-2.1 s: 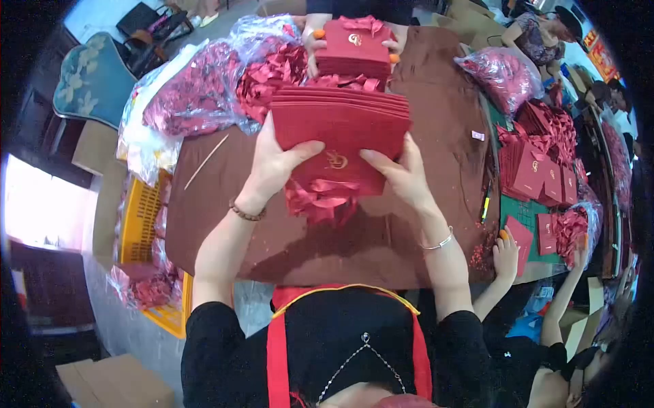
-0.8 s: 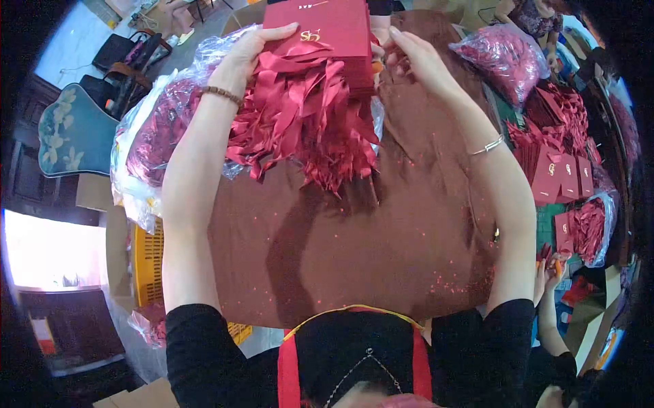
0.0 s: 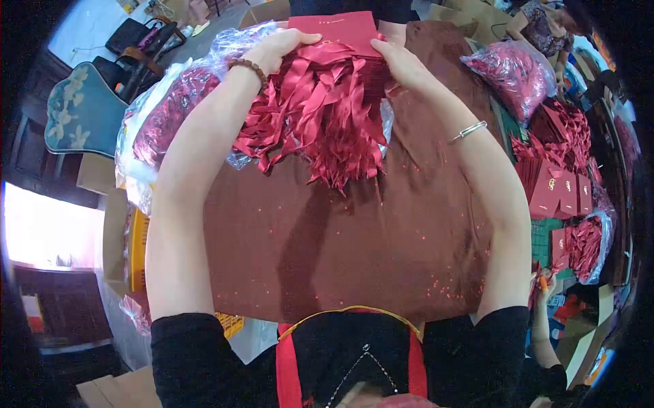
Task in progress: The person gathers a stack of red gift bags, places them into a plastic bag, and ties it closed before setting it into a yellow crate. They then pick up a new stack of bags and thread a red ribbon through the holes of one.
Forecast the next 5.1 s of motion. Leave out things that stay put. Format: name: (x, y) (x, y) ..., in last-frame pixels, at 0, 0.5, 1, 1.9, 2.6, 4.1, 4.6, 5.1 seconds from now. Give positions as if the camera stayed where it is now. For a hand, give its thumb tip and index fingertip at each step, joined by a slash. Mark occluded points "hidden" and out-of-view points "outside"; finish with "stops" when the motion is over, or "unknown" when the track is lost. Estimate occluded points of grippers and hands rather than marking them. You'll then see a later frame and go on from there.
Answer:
stack of red gift bags: (335, 49) (333, 55) (344, 65) (340, 71) (346, 73) (353, 83) stops
clear plastic bag: (386, 118) (386, 118) (386, 118) (386, 118) (386, 118) (392, 135) (363, 151) (328, 170)
left hand: (320, 38)/(319, 39) (324, 42)/(319, 44) (324, 46)/(320, 48) (314, 49)/(308, 41) (358, 59)/(370, 58) (355, 42)/(368, 40) unknown
right hand: (370, 43)/(372, 48) (367, 43)/(378, 35) (376, 50)/(385, 49) (366, 48)/(357, 51) (373, 57)/(363, 55) (386, 183)/(392, 173) unknown

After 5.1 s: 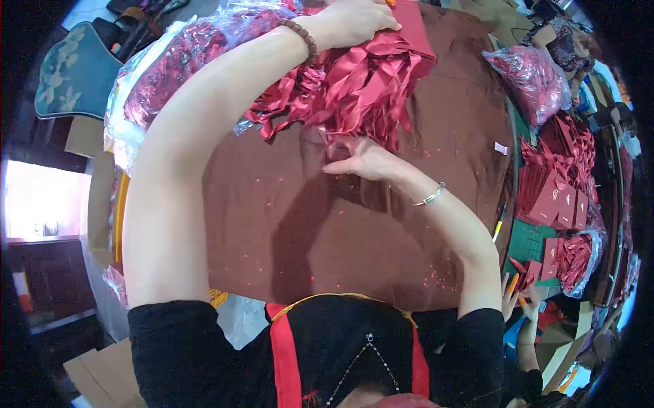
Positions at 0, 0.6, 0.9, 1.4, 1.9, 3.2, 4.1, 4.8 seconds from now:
stack of red gift bags: (380, 61) (383, 64) (381, 63) (382, 61) (380, 59) (377, 62) (385, 63) (367, 71)
clear plastic bag: (339, 145) (378, 139) (388, 133) (387, 137) (413, 113) (411, 100) (388, 99) (363, 95)
left hand: (399, 3)/(414, 3) (400, 37)/(404, 25) (382, 32)/(392, 23) (385, 28)/(401, 27) (373, 25)/(392, 27) (384, 32)/(395, 29) (379, 30)/(391, 27) (376, 37)/(387, 31)
right hand: (333, 168)/(338, 153) (392, 148)/(412, 136) (411, 132)/(423, 119) (427, 120)/(431, 119) (451, 95)/(446, 86) (371, 149)/(368, 144) (450, 70)/(448, 63) (376, 97)/(372, 78)

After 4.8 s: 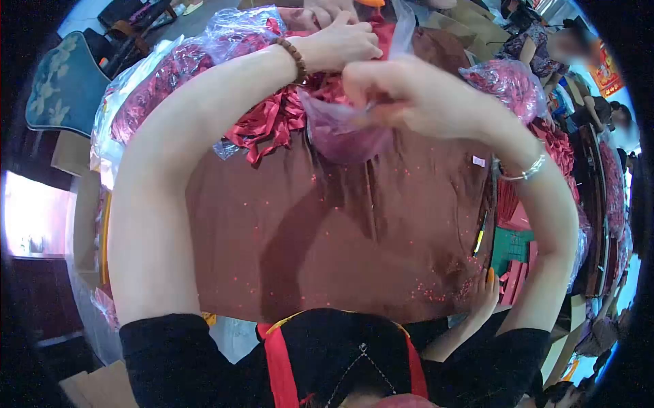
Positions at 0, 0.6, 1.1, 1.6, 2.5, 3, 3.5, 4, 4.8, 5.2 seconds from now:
stack of red gift bags: (349, 97) (358, 86) (354, 96) (356, 93) (346, 91) (346, 86) (340, 88) (351, 89) (347, 90) (341, 90)
clear plastic bag: (349, 124) (367, 97) (355, 102) (356, 90) (345, 90) (345, 89) (337, 86) (347, 83) (344, 79) (338, 83)
left hand: (359, 64)/(369, 57) (356, 57)/(365, 51) (358, 56)/(366, 50) (357, 52)/(370, 45) (315, 50)/(320, 34) (292, 71)/(287, 41) (290, 74)/(286, 87) (304, 52)/(294, 37) outside (314, 12)/outside
right hand: (361, 127)/(358, 109) (456, 16)/(452, 18) (364, 46)/(384, 10) outside/(381, 11) (378, 11)/(358, 11) (372, 21)/(362, 23) (369, 18)/(359, 27) (372, 18)/(361, 23) (365, 19)/(356, 29) (364, 17)/(355, 26)

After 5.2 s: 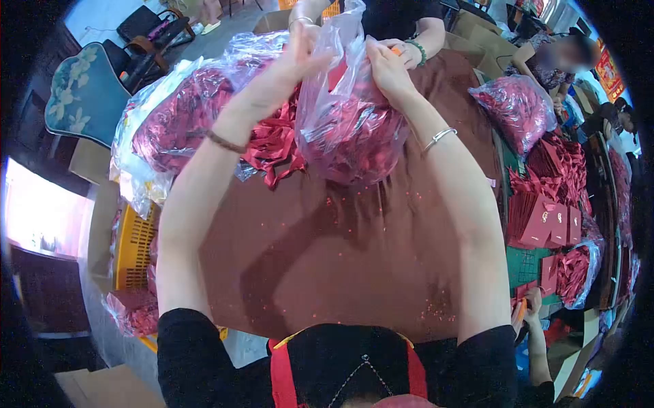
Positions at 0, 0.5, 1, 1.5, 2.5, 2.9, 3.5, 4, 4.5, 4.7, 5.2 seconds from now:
stack of red gift bags: (353, 117) (359, 120) (369, 122) (371, 119) (369, 120) (369, 119) (365, 117) (370, 118) stops
clear plastic bag: (349, 110) (358, 109) (366, 112) (368, 114) (367, 114) (367, 113) (366, 109) (371, 110) stops
left hand: (323, 46)/(305, 28) (347, 43)/(348, 48) (338, 20)/(364, 27) (305, 27)/(315, 32) (356, 10)/(360, 21) (310, 13)/(327, 15) (368, 26)/(369, 32) (380, 33)/(380, 40) (399, 46)/(393, 43) (403, 68)/(393, 52) (389, 54)/(390, 50)
right hand: (372, 45)/(364, 54) (351, 64)/(353, 57) (354, 75)/(364, 63) (350, 70)/(356, 67) (360, 70)/(358, 72) (356, 66)/(353, 60) (421, 43)/(407, 39) (405, 18)/(389, 26) (398, 4)/(398, 18) (358, 20)/(351, 20) (371, 73)/(358, 60)

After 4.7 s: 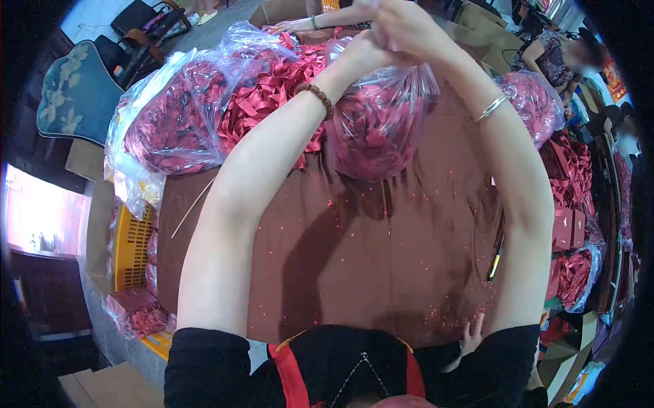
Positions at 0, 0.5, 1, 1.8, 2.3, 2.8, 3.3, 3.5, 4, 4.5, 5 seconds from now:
stack of red gift bags: (380, 118) (379, 119) (377, 119) (343, 277) (331, 274) (335, 270) (346, 277) (352, 271) (345, 279) stops
clear plastic bag: (380, 114) (379, 113) (377, 105) (343, 259) (325, 255) (333, 252) (346, 255) (355, 253) (345, 270) (341, 265) (346, 271)
left hand: (417, 62)/(404, 43) (401, 46)/(402, 41) (334, 6)/(352, 10) (252, 114)/(284, 113) (224, 144)/(260, 93) (311, 139)/(334, 143) (240, 147)/(268, 146) (248, 134)/(286, 159) (362, 188)/(368, 167) (340, 147)/(358, 139) (338, 136)/(357, 72)
right hand: (369, 6)/(359, 5) (381, 67)/(365, 51) (398, 24)/(382, 36) (372, 183)/(365, 186) (350, 187)/(339, 158) (346, 185)/(346, 171) (439, 166)/(398, 136) (456, 164)/(420, 134) (363, 178)/(346, 187) (363, 211)/(355, 174) (365, 183)/(341, 159)

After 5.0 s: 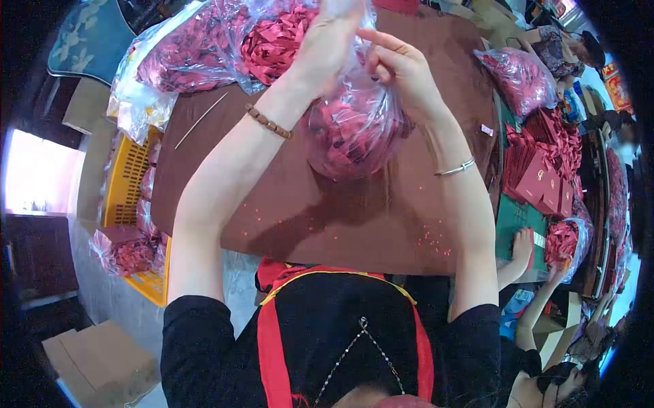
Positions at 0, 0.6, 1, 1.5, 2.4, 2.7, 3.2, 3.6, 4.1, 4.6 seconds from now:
stack of red gift bags: (356, 126) (351, 119) (347, 117) (348, 120) (345, 119) (337, 121) (331, 167) (319, 180) (313, 182) (296, 188)
clear plastic bag: (356, 118) (350, 113) (345, 105) (347, 109) (347, 109) (338, 115) (331, 160) (320, 175) (314, 176) (298, 180)
left hand: outside (413, 50)/(411, 47) (395, 8)/(385, 38) (340, 29)/(323, 28) (343, 67)/(345, 49) (342, 71)/(347, 49) (327, 100)/(360, 77) (319, 102)/(325, 90) (305, 116)/(306, 103) (266, 49)/(301, 89)
right hand: (375, 48)/(357, 36) (364, 60)/(363, 49) (356, 47)/(353, 54) (363, 40)/(359, 51) (352, 57)/(350, 49) (359, 57)/(356, 49) (361, 121)/(361, 127) (351, 135)/(351, 133) (346, 135)/(342, 127) (336, 140)/(340, 127)

